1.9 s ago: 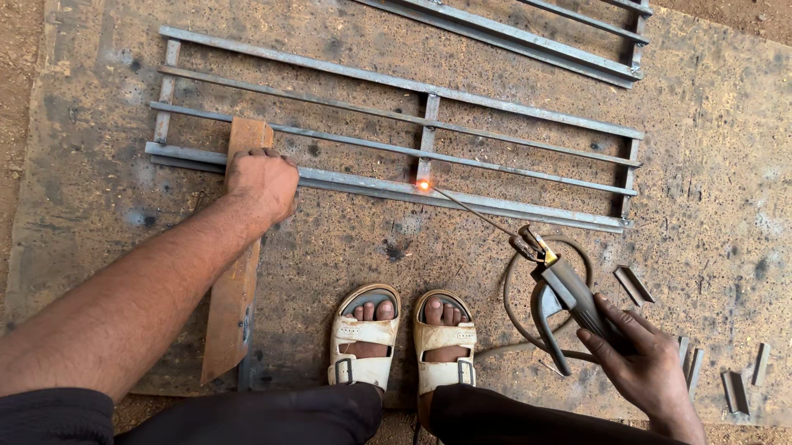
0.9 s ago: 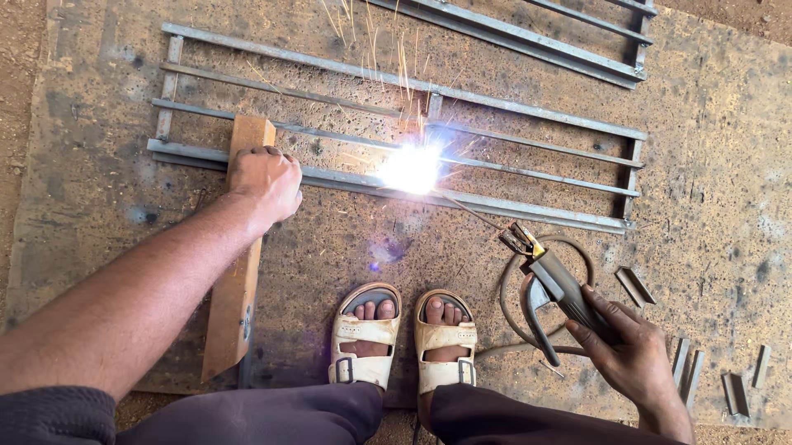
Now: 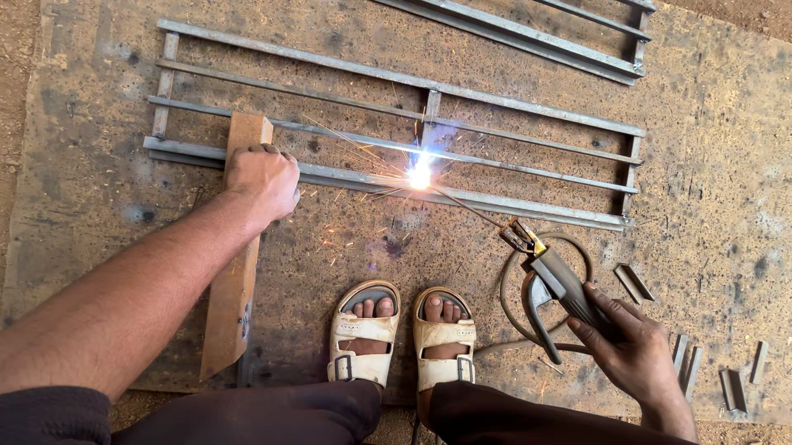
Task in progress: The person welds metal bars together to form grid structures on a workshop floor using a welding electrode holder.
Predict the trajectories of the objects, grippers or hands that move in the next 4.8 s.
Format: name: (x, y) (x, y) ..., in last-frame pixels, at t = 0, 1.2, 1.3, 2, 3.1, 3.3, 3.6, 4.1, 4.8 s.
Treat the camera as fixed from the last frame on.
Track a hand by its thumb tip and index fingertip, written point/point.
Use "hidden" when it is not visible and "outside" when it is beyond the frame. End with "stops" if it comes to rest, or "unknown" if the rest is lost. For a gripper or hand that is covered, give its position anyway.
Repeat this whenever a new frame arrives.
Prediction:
welding electrode holder: (561, 282) (564, 285) (565, 286) (598, 273) (664, 328) (666, 332) (661, 333) (665, 332) (667, 329)
left hand: (291, 196)/(274, 180) (293, 200)/(273, 174) (292, 197)/(268, 175) (291, 199)/(279, 176) (281, 202)/(267, 169) (278, 203)/(263, 170) (277, 204)/(264, 171) (274, 204)/(260, 168) (369, 214)/(381, 169)
right hand: (577, 331)/(587, 295) (579, 333)/(593, 298) (580, 334)/(591, 299) (594, 323)/(621, 291) (638, 372)/(674, 362) (639, 373)/(679, 365) (633, 375)/(672, 366) (635, 373)/(673, 364) (638, 368)/(674, 360)

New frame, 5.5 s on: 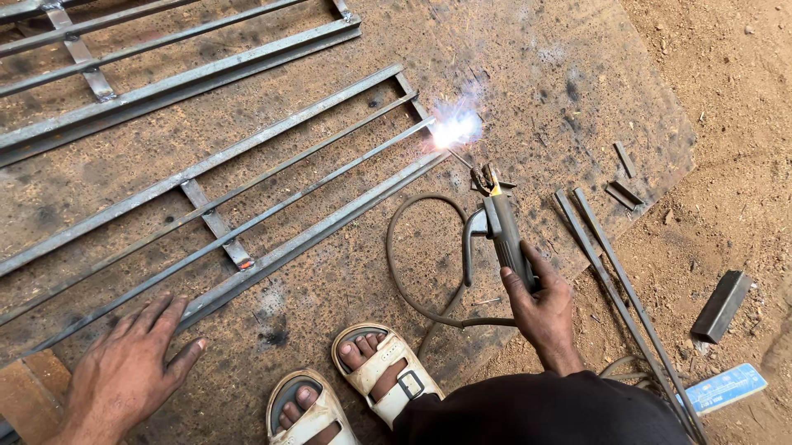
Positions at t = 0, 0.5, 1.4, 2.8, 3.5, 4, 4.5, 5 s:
welding electrode holder: (504, 227) (510, 229) (499, 231) (500, 231) (501, 231) (498, 230) (500, 226) (492, 189)
left hand: (198, 349)/(175, 301) (386, 258)/(364, 227) (472, 277)/(453, 251) (473, 276)/(454, 250) (471, 277)/(450, 252) (471, 277)/(448, 253) (472, 276)/(451, 250) (464, 241)/(446, 213)
right hand: (505, 275)/(526, 247) (511, 279)/(532, 251) (502, 282)/(521, 253) (502, 281)/(522, 254) (502, 280)/(522, 252) (501, 280)/(520, 252) (504, 279)/(523, 252) (505, 252)/(544, 191)

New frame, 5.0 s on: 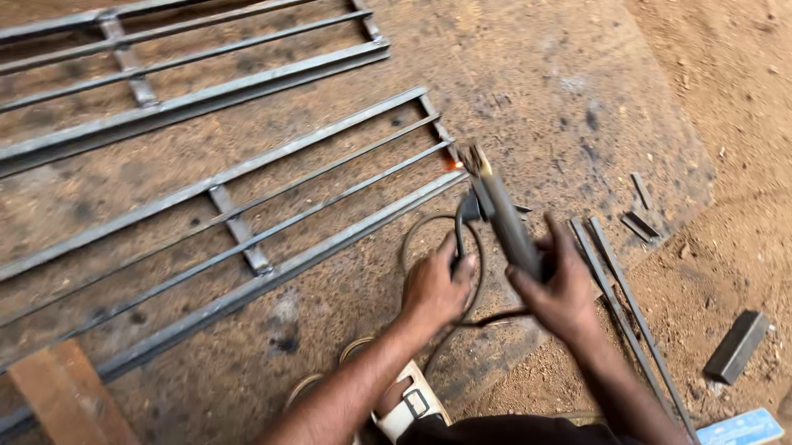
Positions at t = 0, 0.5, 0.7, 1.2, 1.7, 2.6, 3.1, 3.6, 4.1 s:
welding electrode holder: (500, 210) (455, 127) (457, 141) (460, 131) (461, 132) (459, 130) (458, 133) (459, 132) (461, 127)
left hand: (471, 259)/(454, 231) (435, 182)/(412, 152) (433, 211)/(413, 167) (440, 226)/(422, 175) (433, 235)/(422, 176) (428, 233)/(422, 175) (421, 224)/(424, 169) stops
right hand: (510, 271)/(550, 214) (464, 195)/(480, 140) (471, 206)/(488, 161) (476, 187)/(491, 150) (476, 188)/(490, 150) (472, 184)/(486, 149) (471, 186)/(486, 152) (473, 185)/(491, 151) (474, 181)/(492, 148)

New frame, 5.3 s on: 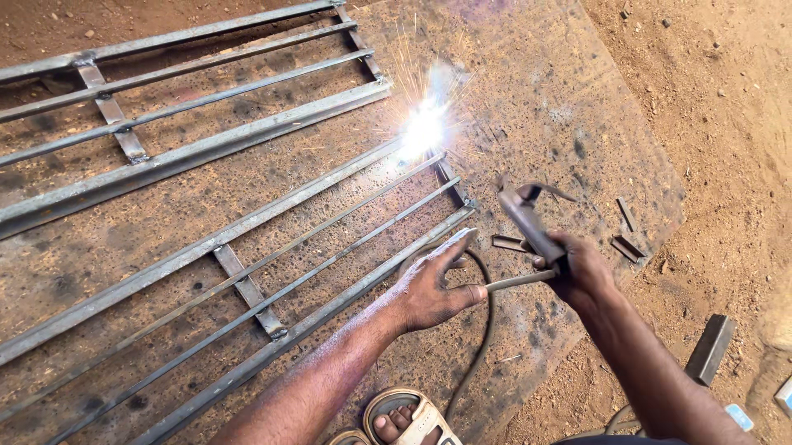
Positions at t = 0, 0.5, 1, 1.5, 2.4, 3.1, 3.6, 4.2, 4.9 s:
welding electrode holder: (525, 220) (510, 182) stops
left hand: (486, 297)/(471, 231) (482, 296)/(472, 230) (480, 296)/(472, 235) (491, 300)/(487, 234) stops
right hand: (557, 232)/(547, 237) (526, 237)/(541, 203) (524, 237)/(539, 204) (522, 234)/(540, 203) (521, 234)/(534, 204) stops

